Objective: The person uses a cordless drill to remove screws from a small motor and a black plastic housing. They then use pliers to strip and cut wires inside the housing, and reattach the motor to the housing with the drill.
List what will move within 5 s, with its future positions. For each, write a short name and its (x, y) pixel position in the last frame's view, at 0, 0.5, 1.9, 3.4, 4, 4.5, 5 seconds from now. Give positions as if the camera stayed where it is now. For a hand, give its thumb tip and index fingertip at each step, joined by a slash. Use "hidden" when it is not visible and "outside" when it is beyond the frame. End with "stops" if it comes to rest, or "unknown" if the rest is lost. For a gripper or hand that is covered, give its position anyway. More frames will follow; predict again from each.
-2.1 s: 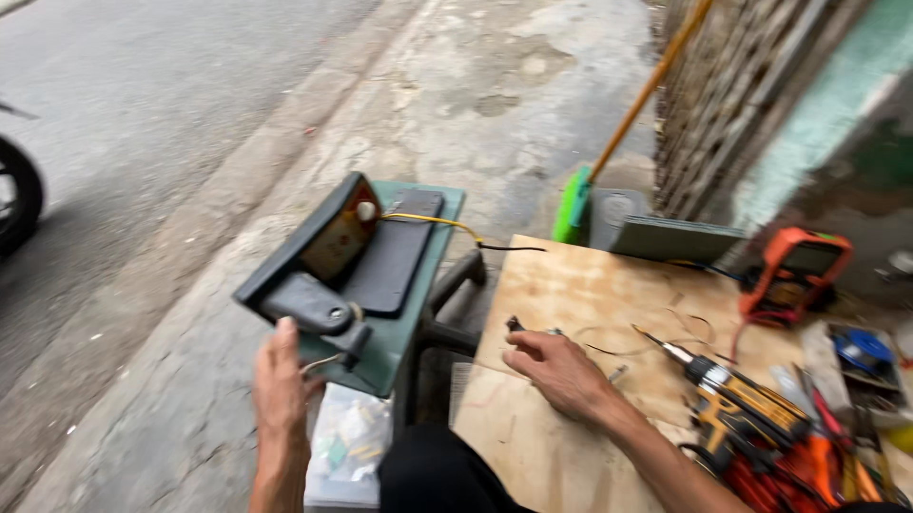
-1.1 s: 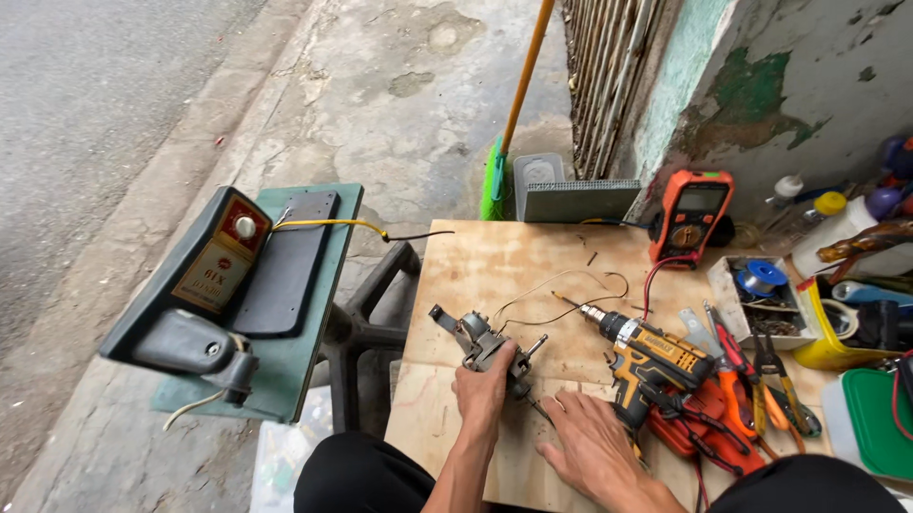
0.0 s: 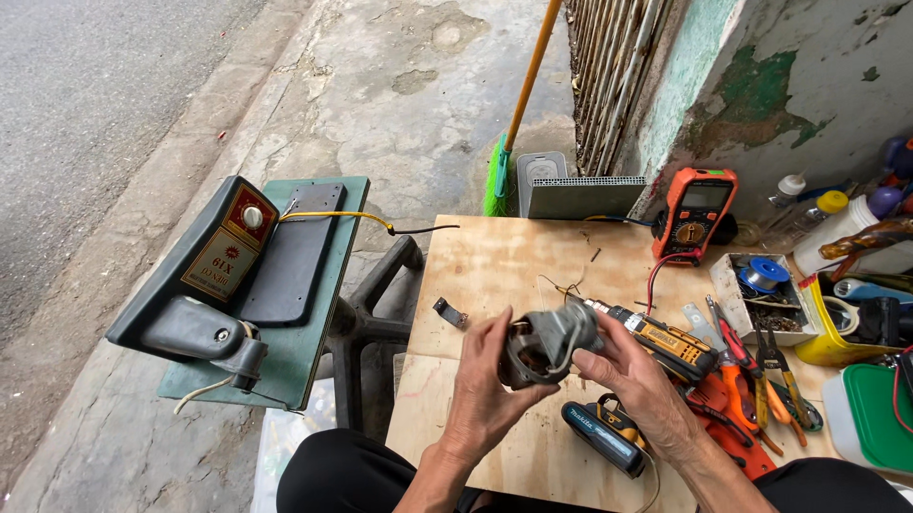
small grey metal motor: (545, 346) (574, 362) (545, 362) (505, 341) (511, 327) stops
yellow and black cordless drill: (660, 352) (660, 352) (660, 352) (655, 354) (719, 320) (649, 362) (646, 376)
left hand: (553, 386)/(501, 307) (555, 394)/(553, 337) (398, 318)/(399, 310) (464, 319)/(508, 321) (470, 303)/(502, 306) (495, 304)/(492, 328) (499, 316)/(464, 298)
right hand: (577, 355)/(584, 306) (575, 370)/(586, 352) (562, 397)/(584, 358) (611, 393)/(610, 401) (647, 355)/(647, 330) (613, 362)/(598, 361) (623, 375)/(614, 363)

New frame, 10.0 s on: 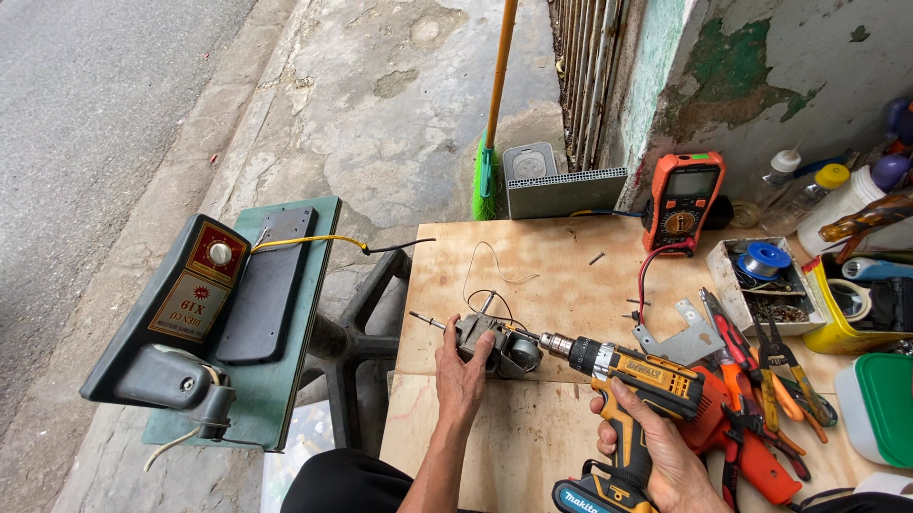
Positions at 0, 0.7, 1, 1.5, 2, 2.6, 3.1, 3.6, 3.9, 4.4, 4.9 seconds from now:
small grey metal motor: (495, 346) (494, 346) (492, 347) (489, 350) (497, 337) (521, 338) stops
yellow and black cordless drill: (638, 386) (638, 387) (637, 388) (664, 391) (681, 395) (684, 396) (676, 405) (673, 403) (668, 404) (643, 412) (748, 356)
left hand: (488, 333)/(458, 313) (487, 334)/(458, 314) (486, 337)/(457, 318) (489, 348)/(448, 328) (510, 340)/(456, 325) (527, 367)/(482, 328) (523, 375)/(480, 341) stops
right hand: (614, 383)/(607, 384) (614, 384)/(605, 386) (614, 386)/(597, 385) (633, 384)/(623, 379) (650, 388)/(641, 379) (656, 392)/(647, 381) (647, 399)/(643, 391) (642, 397)/(636, 386) (635, 402)/(629, 387) (610, 419)/(598, 419) (711, 344)/(702, 336)

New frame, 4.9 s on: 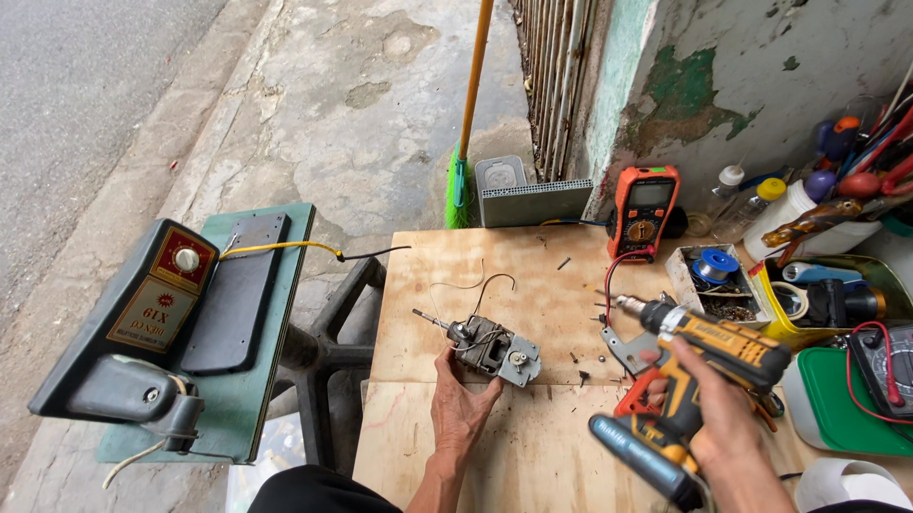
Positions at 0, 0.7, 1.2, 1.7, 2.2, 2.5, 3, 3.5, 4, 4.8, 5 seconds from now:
yellow and black cordless drill: (706, 356) (724, 352) stops
left hand: (500, 380)/(454, 349) (490, 376)/(449, 346) (494, 375)/(453, 343) (486, 367)/(445, 345) (490, 364)/(463, 338) (501, 372)/(458, 324) (503, 375)/(466, 326) (508, 379)/(470, 323) (509, 378)/(472, 323) (498, 344)/(456, 318) (438, 348)/(439, 343)
right hand: (673, 346)/(665, 339) (708, 350)/(726, 361) (708, 351)/(745, 401) (559, 372)/(559, 360) (546, 364)/(530, 348) (533, 362)/(531, 346) (514, 350)/(516, 360) (522, 357)/(529, 364) (520, 354)/(522, 360) (559, 346)/(564, 339) (543, 367)/(563, 348)

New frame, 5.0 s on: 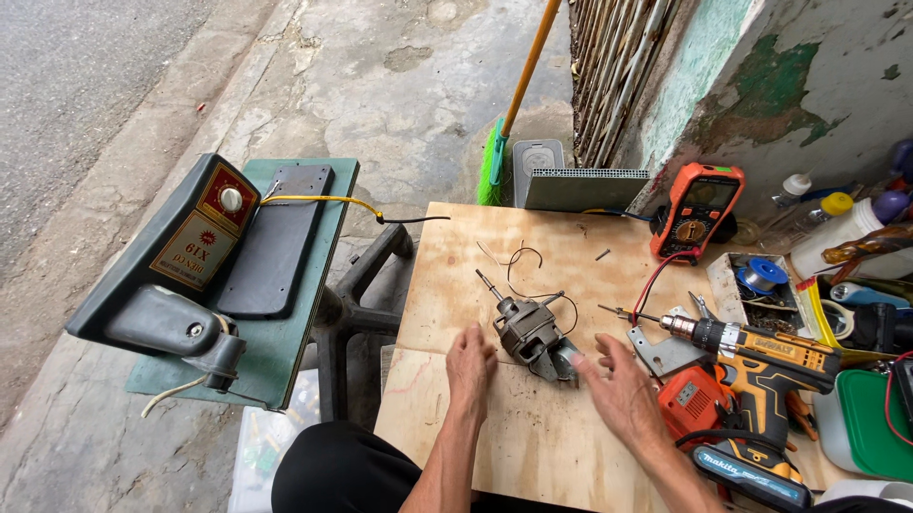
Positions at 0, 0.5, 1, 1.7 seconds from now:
left hand: (470, 322)/(468, 319) (506, 318)/(511, 330) (520, 329)/(517, 348) (518, 324)/(516, 346)
right hand: (579, 354)/(597, 339) (539, 375)/(564, 333) (752, 367)/(800, 374) (730, 388)/(745, 392)

